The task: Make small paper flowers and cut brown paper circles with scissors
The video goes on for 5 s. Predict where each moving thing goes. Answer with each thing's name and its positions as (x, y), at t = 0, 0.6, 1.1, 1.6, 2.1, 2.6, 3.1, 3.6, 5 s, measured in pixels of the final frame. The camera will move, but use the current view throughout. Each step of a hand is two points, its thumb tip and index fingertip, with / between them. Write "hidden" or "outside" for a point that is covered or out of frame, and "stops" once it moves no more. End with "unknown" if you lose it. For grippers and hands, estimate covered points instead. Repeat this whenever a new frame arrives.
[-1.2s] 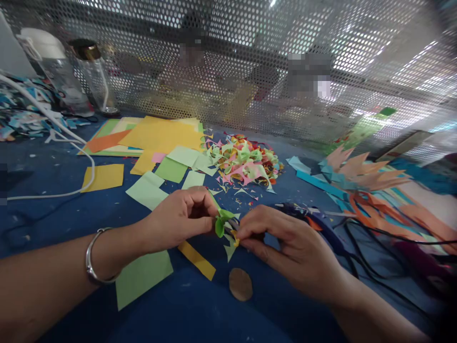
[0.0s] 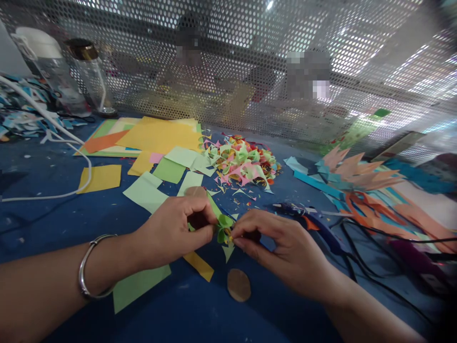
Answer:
small green paper flower: (224, 229) (223, 229) (224, 223) (223, 224) (223, 223) (224, 222) (224, 221) (224, 221) (231, 188)
small yellow paper stamen: (229, 236) (228, 234) (229, 224) (230, 227) (228, 226) hidden hidden hidden hidden
left hand: (208, 229)/(210, 233) (207, 229)/(210, 233) (218, 225)/(212, 223) (208, 225)/(211, 230) (208, 225)/(210, 232) (208, 223)/(212, 231) (209, 221)/(212, 229) (208, 221)/(213, 226) (225, 188)/(223, 190)
right hand: (236, 239)/(232, 244) (234, 236)/(231, 239) (235, 229)/(230, 221) (232, 230)/(230, 229) (233, 228)/(230, 230) (233, 227)/(230, 231) (231, 227)/(230, 230) (231, 228)/(229, 231) (238, 236)/(237, 240)

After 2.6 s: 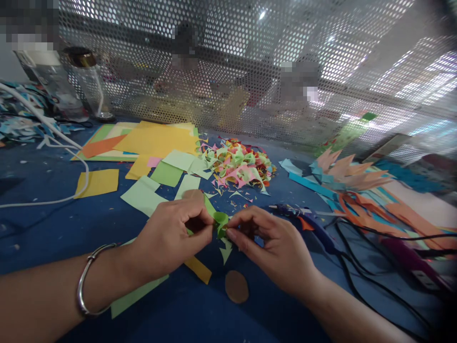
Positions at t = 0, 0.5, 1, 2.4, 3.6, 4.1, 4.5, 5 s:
small green paper flower: (221, 224) (221, 223) (221, 224) (228, 190) hidden hidden hidden hidden
brown cardboard circle: (193, 194) (193, 194) (193, 194) hidden (186, 194) (163, 214) hidden hidden
bright green paper piece with round cutout: (210, 206) (210, 206) (210, 206) (210, 206) (210, 206) (210, 206) (210, 206) (210, 216)
left hand: (206, 226)/(209, 234) (206, 223)/(209, 231) (205, 224)/(210, 228) (222, 191)/(220, 192) (185, 201)/(185, 188) (165, 210)/(172, 198) (200, 210)/(194, 200) (197, 212)/(197, 208)
right hand: (230, 229)/(227, 233) (228, 229)/(227, 232) (228, 230)/(226, 233) (235, 237)/(234, 242) (232, 234)/(233, 241) (236, 234)/(235, 238) (242, 224)/(243, 226) (241, 226)/(240, 230)

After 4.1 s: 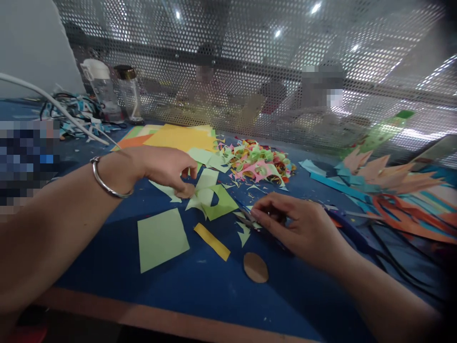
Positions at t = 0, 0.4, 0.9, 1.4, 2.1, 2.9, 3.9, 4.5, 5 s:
brown cardboard circle: (256, 268) (256, 268) (256, 268) (256, 268) (256, 268) hidden (256, 218) (255, 210) (255, 212)
bright green paper piece with round cutout: (224, 203) (224, 203) (226, 210) (244, 224) (251, 207) (239, 198) (245, 204) (249, 197) (251, 196)
left hand: (187, 190)/(193, 182) (218, 196)/(212, 188) (215, 197)/(214, 195) (233, 200)/(236, 202) (252, 218)/(248, 212) (245, 198)/(238, 195) (257, 221)/(258, 214) (260, 217)/(264, 207) (259, 222)/(262, 205)
right hand: (254, 213)/(254, 219) (261, 204)/(261, 208) (260, 206)/(259, 212) (254, 200)/(256, 205) (264, 195)/(266, 202) (262, 257)/(256, 268) (258, 206)/(261, 208) (258, 205)/(264, 217) (260, 205)/(268, 221)

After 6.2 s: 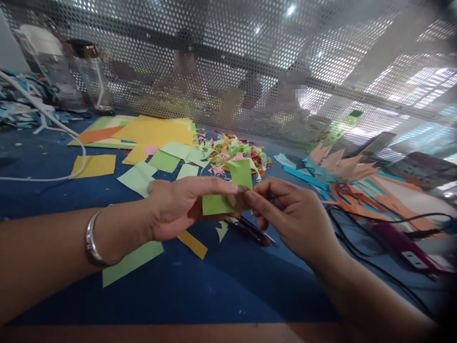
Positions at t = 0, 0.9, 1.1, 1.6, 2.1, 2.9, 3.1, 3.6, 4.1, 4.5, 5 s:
brown cardboard circle: (239, 198) (220, 175) (227, 181) (232, 185) (226, 182) (229, 186) (228, 188) (227, 187) (226, 189) (224, 191) (223, 196)
bright green paper piece with round cutout: (232, 191) (217, 159) (226, 163) (232, 164) (225, 163) (233, 168) (234, 168) (238, 172) (238, 177) (235, 179) (207, 181)
dark red thread snips: (250, 229) (246, 220) (247, 217) (258, 207) (245, 186) (244, 187) (243, 187) (244, 187) (243, 189) (242, 191) (238, 195)
left hand: (244, 186)/(242, 192) (226, 176)/(215, 176) (237, 184)/(223, 181) (240, 186)/(224, 181) (233, 182)/(226, 181) (239, 190)/(228, 186) (239, 188)/(226, 186) (234, 191)/(227, 189) (233, 193)/(230, 193) (229, 199)/(227, 201) (229, 202)/(223, 205)
right hand: (245, 193)/(254, 208) (236, 210)/(242, 218) (239, 198)/(245, 210) (246, 187)/(248, 201) (248, 187)/(244, 186) (248, 188)/(243, 189) (249, 189)/(243, 189) (249, 192)/(243, 192) (247, 193)/(243, 192) (245, 197)/(241, 196) (241, 200)/(238, 198)

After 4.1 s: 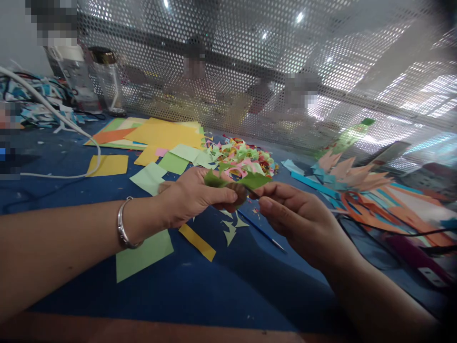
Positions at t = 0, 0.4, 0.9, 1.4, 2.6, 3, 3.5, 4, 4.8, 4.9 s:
brown cardboard circle: (237, 193) (235, 195) (233, 200) (237, 210) (242, 196) (242, 196) (241, 201) (240, 203) (246, 200) (246, 199)
bright green paper piece with round cutout: (250, 182) (247, 184) (218, 185) (223, 194) (229, 176) (230, 176) (238, 179) (243, 182) (248, 181) (249, 180)
dark red thread snips: (254, 193) (252, 196) (249, 200) (263, 204) (253, 191) (254, 192) (261, 187) (265, 199) (272, 198) (273, 198)
left hand: (244, 197)/(241, 197) (240, 203)/(238, 205) (240, 206)/(234, 209) (238, 220)/(238, 211) (247, 198)/(249, 195) (247, 200)/(250, 196) (250, 205)/(248, 203) (251, 209)/(245, 209) (266, 209)/(244, 206) (268, 209)/(242, 205)
right hand: (258, 198)/(252, 197) (255, 202)/(251, 200) (251, 204)/(247, 203) (241, 214)/(245, 210) (254, 199)/(252, 214) (254, 199)/(251, 216) (258, 194)/(254, 205) (246, 202)/(249, 207) (251, 199)/(253, 207) (251, 200)/(253, 206)

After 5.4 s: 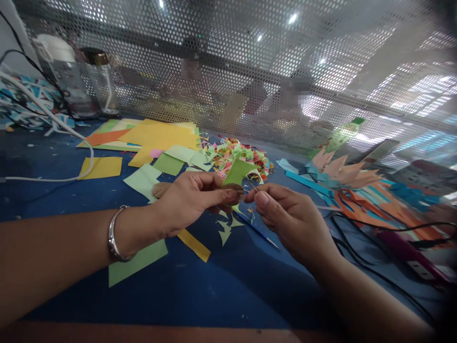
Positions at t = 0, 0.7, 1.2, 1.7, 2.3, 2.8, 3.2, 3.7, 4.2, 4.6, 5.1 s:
bright green paper piece with round cutout: (237, 174) (244, 180) (245, 179) (248, 181) (250, 188) (250, 190) (251, 194) (251, 193) (252, 195) (251, 197) (251, 199)
dark red thread snips: (255, 190) (250, 196) (249, 196) (249, 198) (247, 200) hidden hidden hidden hidden hidden (244, 197)
left hand: (245, 195)/(234, 195) (248, 204)/(236, 205) (243, 202)/(233, 205) (247, 205)/(230, 205) (245, 208)/(224, 205) (248, 211)/(227, 206) (245, 207)/(233, 205) (242, 203)/(239, 204) (244, 206)/(239, 208) (241, 206)/(239, 210) (239, 207)/(238, 211)
right hand: (251, 193)/(246, 206) (250, 199)/(248, 220) (250, 201)/(250, 221) (250, 202)/(254, 223) (247, 205)/(252, 225) (245, 208)/(252, 226) (247, 207)/(253, 224) (249, 206)/(253, 225) (247, 205)/(252, 224) (245, 204)/(255, 226) (245, 205)/(257, 227)

